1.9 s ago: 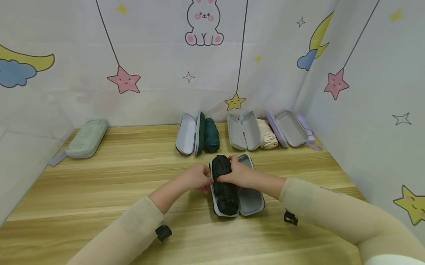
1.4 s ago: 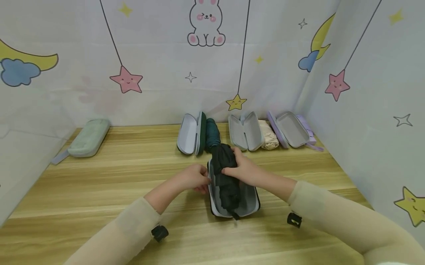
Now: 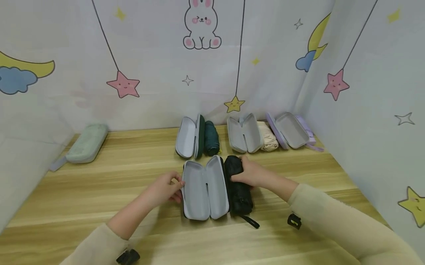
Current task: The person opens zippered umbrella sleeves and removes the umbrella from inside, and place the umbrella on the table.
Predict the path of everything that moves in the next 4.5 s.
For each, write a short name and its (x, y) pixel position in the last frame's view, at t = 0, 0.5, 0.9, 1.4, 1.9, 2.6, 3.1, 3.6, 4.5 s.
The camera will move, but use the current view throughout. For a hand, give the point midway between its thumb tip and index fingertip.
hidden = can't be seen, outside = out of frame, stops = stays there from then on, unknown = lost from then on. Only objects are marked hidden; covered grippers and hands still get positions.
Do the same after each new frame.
black folded umbrella: (238, 185) (234, 187) (233, 186) (217, 186) (195, 187) (174, 182) (162, 176) (157, 163) (156, 149)
black zippered case with gray lining: (206, 189) (203, 188) (203, 188) (189, 187) (168, 186) (146, 180) (137, 173) (134, 162) (132, 146)
left hand: (181, 183) (181, 183) (182, 188) (170, 186) (147, 185) (129, 181) (120, 176) (119, 166) (115, 150)
right hand: (231, 166) (228, 167) (234, 183) (218, 185) (193, 188) (171, 186) (160, 183) (155, 173) (153, 158)

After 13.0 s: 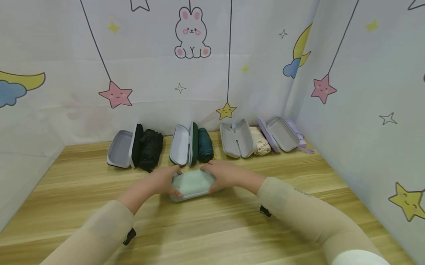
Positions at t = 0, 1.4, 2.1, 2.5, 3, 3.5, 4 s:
mint green zippered case: (194, 185) (200, 187) (199, 188) (201, 191) (211, 189) (217, 191) (217, 192)
left hand: (179, 184) (177, 178) (175, 179) (174, 183) (176, 189) (181, 193) (186, 191)
right hand: (201, 179) (209, 183) (208, 183) (205, 189) (214, 188) (217, 191) (219, 194)

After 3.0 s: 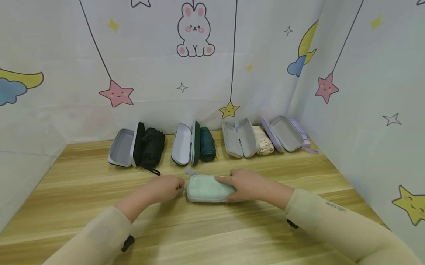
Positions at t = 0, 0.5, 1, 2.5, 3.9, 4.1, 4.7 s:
left hand: (178, 189) (183, 193) (188, 191) (196, 188) (194, 209) (197, 212) (211, 215)
right hand: (216, 189) (220, 191) (222, 195) (213, 199) unknown

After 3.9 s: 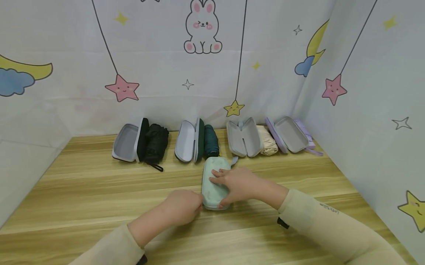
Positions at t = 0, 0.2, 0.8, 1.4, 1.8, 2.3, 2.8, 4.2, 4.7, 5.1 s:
left hand: (196, 207) (199, 210) (213, 212) (205, 207) (199, 192) (206, 166) (212, 165) stops

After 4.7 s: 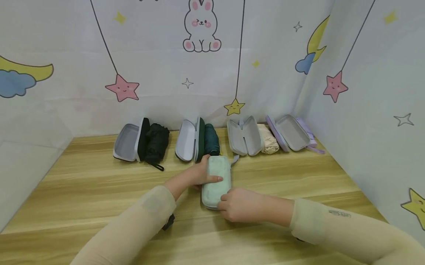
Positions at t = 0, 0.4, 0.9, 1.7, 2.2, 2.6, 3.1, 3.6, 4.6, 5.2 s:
left hand: (212, 165) (212, 165) (212, 165) (212, 165) (212, 168) (211, 168) (211, 168) (208, 168) (200, 180) (202, 181)
right hand: (223, 211) (231, 205) (232, 202) (233, 185) (232, 177) (231, 174) (230, 172) (214, 187) (206, 210) (207, 209)

